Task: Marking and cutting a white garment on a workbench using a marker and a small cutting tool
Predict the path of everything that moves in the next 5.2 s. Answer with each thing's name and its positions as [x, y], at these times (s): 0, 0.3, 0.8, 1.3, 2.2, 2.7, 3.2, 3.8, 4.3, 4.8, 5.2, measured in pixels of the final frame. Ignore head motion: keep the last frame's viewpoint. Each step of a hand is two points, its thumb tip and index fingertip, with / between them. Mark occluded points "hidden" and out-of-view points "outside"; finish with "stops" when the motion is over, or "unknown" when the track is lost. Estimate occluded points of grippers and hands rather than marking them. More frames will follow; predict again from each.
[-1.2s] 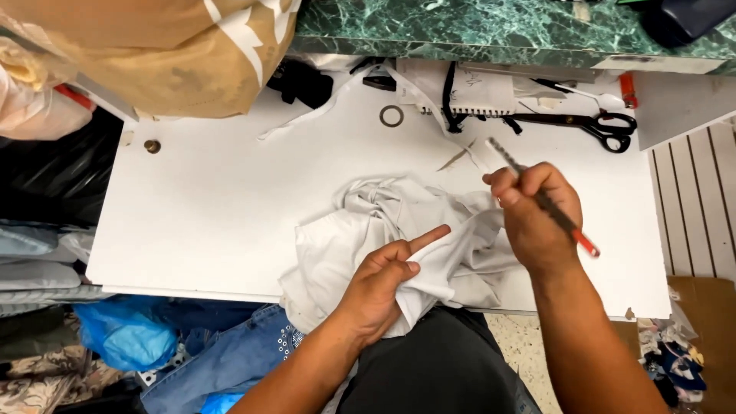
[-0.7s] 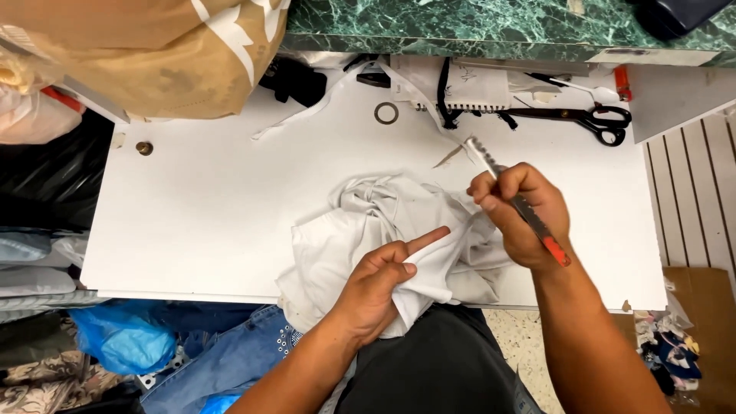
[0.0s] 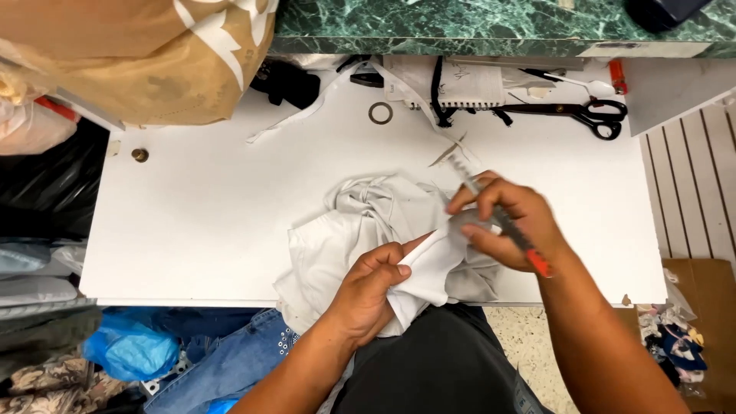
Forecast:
white garment: [386, 246] [387, 244] [390, 246] [390, 246] [393, 251] [398, 244] [404, 241] [408, 231] [403, 237] [417, 236] [422, 238]
thin metal cutter with orange end: [503, 219] [544, 185] [472, 233] [489, 220] [525, 213] [518, 217] [520, 151] outside [541, 3] [444, 272] [530, 272]
left hand: [410, 272]/[387, 281] [409, 274]/[386, 283] [424, 264]/[424, 253] [434, 255]/[424, 264] [422, 261]/[411, 270] [404, 252]/[390, 259] [373, 265]/[379, 250] [356, 255]/[363, 246] [402, 281]/[398, 280] [401, 283]/[395, 273] [464, 275]/[458, 278]
right hand: [466, 222]/[488, 218] [491, 193]/[521, 195] [434, 241]/[454, 240] [449, 221]/[464, 224] [475, 216]/[505, 221] [468, 219]/[494, 220] [482, 136]/[499, 134] outside outside [431, 256]/[449, 254] [482, 268]/[505, 270]

